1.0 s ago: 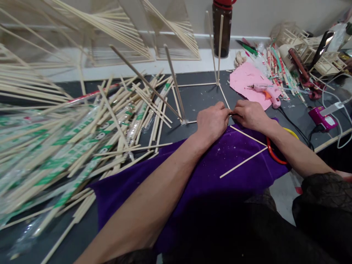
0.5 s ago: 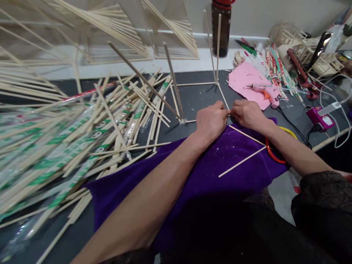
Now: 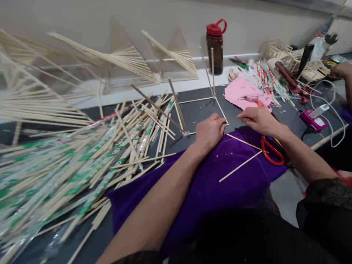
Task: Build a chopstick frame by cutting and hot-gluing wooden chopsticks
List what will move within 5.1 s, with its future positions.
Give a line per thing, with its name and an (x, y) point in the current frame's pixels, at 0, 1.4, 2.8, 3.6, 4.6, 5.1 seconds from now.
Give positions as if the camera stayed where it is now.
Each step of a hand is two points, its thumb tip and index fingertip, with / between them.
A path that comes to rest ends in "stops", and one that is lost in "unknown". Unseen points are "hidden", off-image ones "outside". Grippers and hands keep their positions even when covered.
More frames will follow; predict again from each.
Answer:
left hand: (224, 125)/(226, 123) (161, 132)/(171, 129) (175, 106)/(180, 101) (175, 107)/(182, 107) (177, 107)/(184, 103) (177, 107)/(183, 104)
right hand: (244, 119)/(236, 121) (233, 126)/(231, 126) (229, 124)/(229, 124) (229, 124)/(229, 125) (232, 122)/(229, 124) (231, 123)/(231, 126)

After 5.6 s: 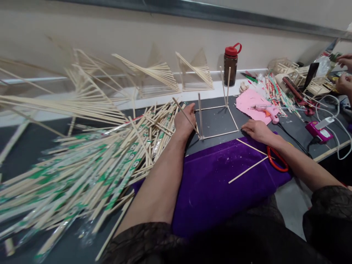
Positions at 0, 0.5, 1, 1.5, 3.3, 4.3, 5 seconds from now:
wooden chopstick: (252, 147) (252, 147) (252, 147) (252, 147) (251, 134) (234, 128) (228, 110)
pink hot glue gun: (269, 111) (269, 111) (269, 111) (269, 111) (269, 111) (267, 109) (264, 96)
left hand: (193, 110)/(195, 104) (192, 109)/(193, 105) (195, 113)/(199, 109) (199, 112)/(201, 111) (202, 138)/(201, 126) (236, 122)/(237, 126) (233, 112)/(230, 106)
right hand: (244, 130)/(240, 131) (248, 131)/(244, 132) (248, 133)/(244, 134) (247, 130)/(241, 132) (250, 134)/(249, 136) (268, 118)/(270, 118) (262, 101)/(260, 105)

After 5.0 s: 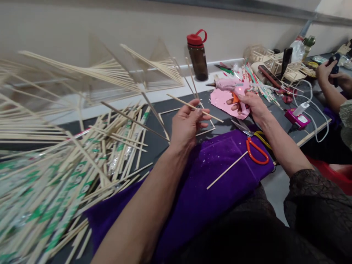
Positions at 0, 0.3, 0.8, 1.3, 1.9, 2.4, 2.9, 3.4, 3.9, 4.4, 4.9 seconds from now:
wooden chopstick: (195, 108) (190, 111) (183, 111) (183, 112) (183, 112) (183, 112) (185, 111) (184, 110) (184, 108) (189, 111) (190, 111)
pink hot glue gun: (233, 87) (237, 102) (232, 104) (231, 105) (231, 104) (231, 105) (238, 95) (234, 101) (238, 103) stops
left hand: (203, 109)/(200, 103) (197, 109)/(194, 111) (188, 108)/(188, 109) stops
right hand: (232, 93)/(233, 98) (233, 110)/(233, 110) (230, 110)/(237, 115) (228, 112)/(236, 115) (227, 112)/(235, 115) (228, 113)/(235, 115) (234, 99)/(243, 105) (236, 100)/(244, 105) (213, 115)/(214, 117) (222, 128)/(220, 128) (216, 130)/(216, 130)

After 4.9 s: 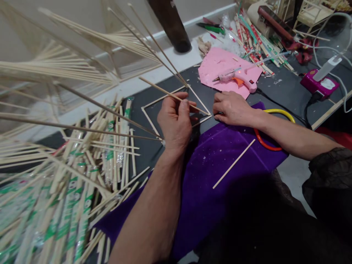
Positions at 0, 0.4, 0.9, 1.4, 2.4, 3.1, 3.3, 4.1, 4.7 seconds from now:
wooden chopstick: (174, 96) (176, 96) (176, 96) (176, 96) (185, 94) (187, 94) (188, 94) (189, 94) (191, 93)
left hand: (186, 98)/(188, 96) (188, 98)/(190, 96) (189, 99)/(190, 98) (190, 98)/(192, 99) (196, 101)/(200, 101) stops

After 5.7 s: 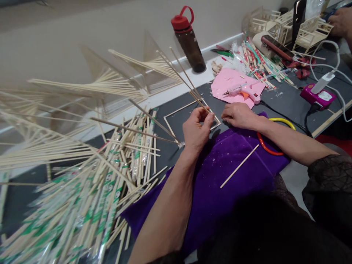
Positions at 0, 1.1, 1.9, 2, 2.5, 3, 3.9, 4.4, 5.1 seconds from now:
pink hot glue gun: (244, 89) (244, 89) (244, 89) (244, 89) (244, 89) (245, 86) (245, 92) (239, 97) (238, 100)
left hand: (212, 115)/(210, 110) (196, 117)/(190, 109) (220, 147)/(224, 146) (217, 147)/(221, 145) (218, 147)/(220, 147) (209, 128)/(210, 125) (209, 130)/(209, 126) stops
right hand: (224, 118)/(222, 121) (243, 70)/(244, 85) (259, 115)/(270, 125) (266, 104)/(272, 115) outside (256, 96)/(256, 93) (244, 104)/(244, 97) (233, 105)/(241, 107) (232, 109)/(240, 109)

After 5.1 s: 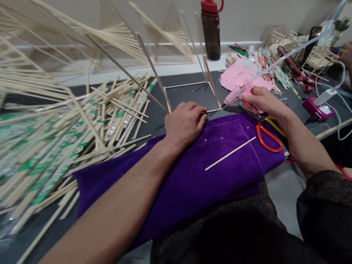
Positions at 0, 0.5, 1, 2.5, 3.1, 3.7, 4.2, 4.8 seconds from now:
wooden chopstick: (230, 153) (230, 153) (230, 153) (237, 148) (161, 79) (144, 86) stops
pink hot glue gun: (245, 89) (244, 89) (244, 89) (257, 77) (256, 70) (244, 79) stops
left hand: (206, 114)/(207, 113) (206, 114)/(207, 114) (206, 115)/(207, 114) (234, 154)/(233, 152) (183, 87)/(179, 86) (161, 86)/(162, 87) (160, 87)/(161, 89) (157, 85)/(157, 88)
right hand: (236, 97)/(244, 101) (237, 98)/(244, 103) (238, 98)/(243, 102) (253, 76)/(252, 86) (257, 76)/(251, 93) (245, 90)/(243, 103) (241, 90)/(246, 106) (241, 90)/(247, 108)

